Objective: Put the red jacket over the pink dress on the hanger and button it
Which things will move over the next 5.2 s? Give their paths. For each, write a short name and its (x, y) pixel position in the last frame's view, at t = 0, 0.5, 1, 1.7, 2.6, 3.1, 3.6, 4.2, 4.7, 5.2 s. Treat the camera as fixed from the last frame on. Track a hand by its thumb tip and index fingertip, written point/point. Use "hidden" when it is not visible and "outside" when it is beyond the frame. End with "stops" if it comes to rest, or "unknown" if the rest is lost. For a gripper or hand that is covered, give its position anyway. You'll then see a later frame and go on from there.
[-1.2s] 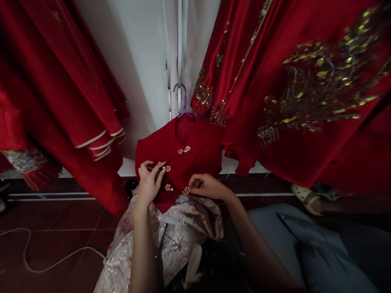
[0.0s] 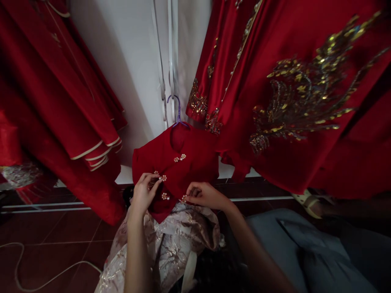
red jacket with flower buttons: (175, 168) (182, 163) (184, 168) (194, 174) (184, 180) (175, 150) (174, 148) (172, 150) (174, 150) (149, 194)
left hand: (161, 180)/(160, 177) (167, 175)/(165, 174) (168, 176)/(166, 174) (185, 161)/(184, 156) (160, 154)/(158, 139) (144, 163)/(138, 149) (149, 165)/(141, 150) (134, 156)/(135, 148) (135, 158)/(137, 148) (136, 168)/(137, 168)
right hand: (187, 199)/(188, 197) (189, 198)/(190, 196) (190, 199)/(191, 197) (198, 208)/(198, 204) (180, 145)/(191, 138) (189, 152)/(206, 140) (184, 155)/(198, 143) (210, 139)/(213, 129) (210, 136)/(211, 128) (221, 132)/(228, 143)

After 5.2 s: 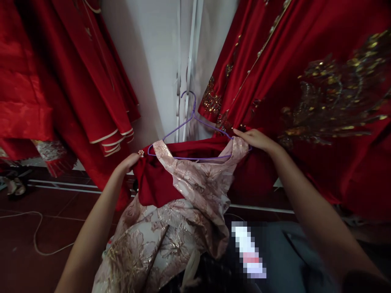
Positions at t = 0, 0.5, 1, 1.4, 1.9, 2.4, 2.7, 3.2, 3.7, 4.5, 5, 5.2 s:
red jacket with flower buttons: (160, 179) (153, 187) stops
left hand: (146, 159)/(147, 160) (161, 145)/(162, 142) (150, 159)/(147, 165) (177, 157)/(177, 158) (190, 171)/(191, 171) (187, 169)/(189, 168) (191, 170)/(193, 172) (174, 158)/(175, 160) (148, 154)/(149, 155) (147, 157)/(148, 155) (155, 146)/(156, 145) (154, 139)/(160, 143)
right hand: (233, 133)/(240, 145) (233, 138)/(230, 139) (248, 149)/(245, 150) (227, 163)/(224, 166) (254, 135)/(253, 139) (260, 137)/(257, 140) (250, 133)/(246, 136) (230, 133)/(229, 137) (230, 129)/(231, 137) (232, 128)/(233, 136) (229, 130)/(231, 139) (227, 131)/(230, 140)

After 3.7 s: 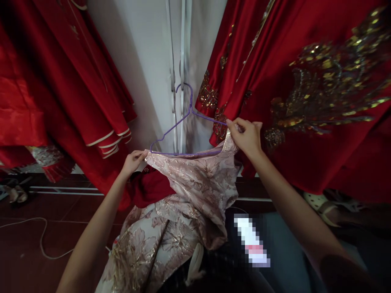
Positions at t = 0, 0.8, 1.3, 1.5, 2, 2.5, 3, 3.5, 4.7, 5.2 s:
red jacket with flower buttons: (152, 186) (152, 186) (152, 186) (152, 186) (152, 186) (149, 175) (166, 164) (157, 163) (179, 141) (179, 139)
pink brocade dress: (185, 210) (184, 210) (184, 210) (186, 210) (185, 209) (185, 207) (186, 208) (185, 207) (180, 223) (180, 223)
purple hanger: (191, 112) (192, 111) (190, 112) (190, 113) (190, 113) (191, 111) (188, 112) (187, 110) (180, 113) (179, 113)
left hand: (147, 154)/(148, 154) (146, 156)/(147, 154) (153, 144)/(155, 143) (151, 138)/(158, 142) (145, 165)/(146, 163) (145, 130)/(144, 136) (178, 124)/(175, 130) (164, 126)/(164, 133) (160, 133)/(159, 138) (161, 133)/(159, 138)
right hand: (229, 122)/(230, 131) (230, 121)/(232, 130) (228, 123)/(230, 133) (226, 124)/(229, 134) (227, 124)/(229, 134) (227, 124)/(230, 133) (217, 126)/(227, 137) (187, 140)/(186, 141) (253, 133)/(247, 131) (240, 134)/(239, 134)

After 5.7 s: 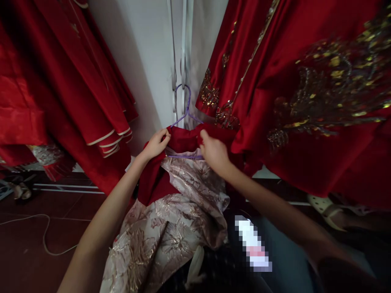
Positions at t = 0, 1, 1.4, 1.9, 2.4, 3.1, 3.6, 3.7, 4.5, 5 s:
red jacket with flower buttons: (183, 142) (187, 145) (186, 150) (186, 150) (186, 150) (185, 148) (186, 153) (186, 153) (189, 157) (188, 161)
left hand: (170, 136)/(169, 140) (183, 165)/(183, 154) (184, 164)/(178, 161) (184, 166)/(185, 163) (188, 164)/(188, 162) (188, 163)/(189, 162) (165, 181)/(167, 171) (163, 184)/(165, 178) (201, 198)/(196, 173) (199, 175)/(199, 173)
right hand: (206, 146)/(203, 140) (188, 163)/(188, 157) (193, 162)/(194, 159) (189, 161)/(189, 157) (190, 162)/(190, 157) (191, 159)/(188, 152) (204, 174)/(209, 169) (208, 171)/(210, 170) (237, 159)/(229, 161) (220, 174)/(216, 174)

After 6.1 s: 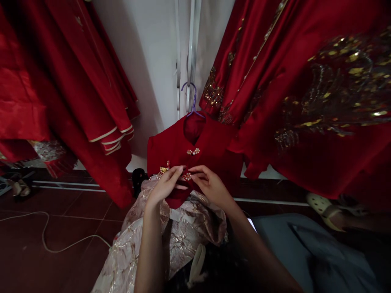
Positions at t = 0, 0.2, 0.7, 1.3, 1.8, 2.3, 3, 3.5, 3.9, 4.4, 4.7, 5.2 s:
left hand: (184, 169)/(188, 169) (190, 180)/(192, 173) (176, 170)/(171, 166) (172, 170)/(170, 165) (172, 169)/(171, 165) (174, 176)/(171, 170) (183, 193)/(183, 188) (180, 189)/(182, 186) (183, 187)/(182, 186) (184, 187)/(182, 189) (182, 187)/(182, 189) (183, 186)/(188, 184)
right hand: (193, 177)/(190, 172) (191, 180)/(195, 171) (195, 177)/(198, 169) (178, 167)/(183, 157) (178, 166)/(179, 157) (182, 167)/(181, 161) (201, 187)/(201, 184) (197, 179)/(195, 176) (189, 180)/(189, 176) (189, 182)/(188, 177) (190, 182)/(188, 177) (193, 180)/(191, 175)

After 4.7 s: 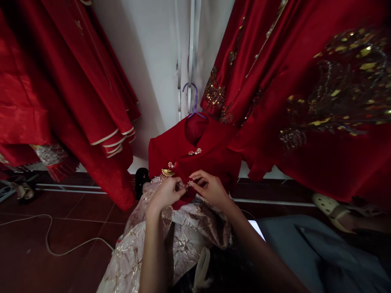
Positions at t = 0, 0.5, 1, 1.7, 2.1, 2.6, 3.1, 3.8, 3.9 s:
right hand: (193, 184)/(190, 179) (196, 182)/(194, 176) (192, 185)/(192, 179) (191, 184)/(189, 181) (191, 185)/(187, 181) (189, 187)/(186, 183) (201, 183)/(198, 173) (196, 189)/(193, 184) (195, 189)/(192, 184)

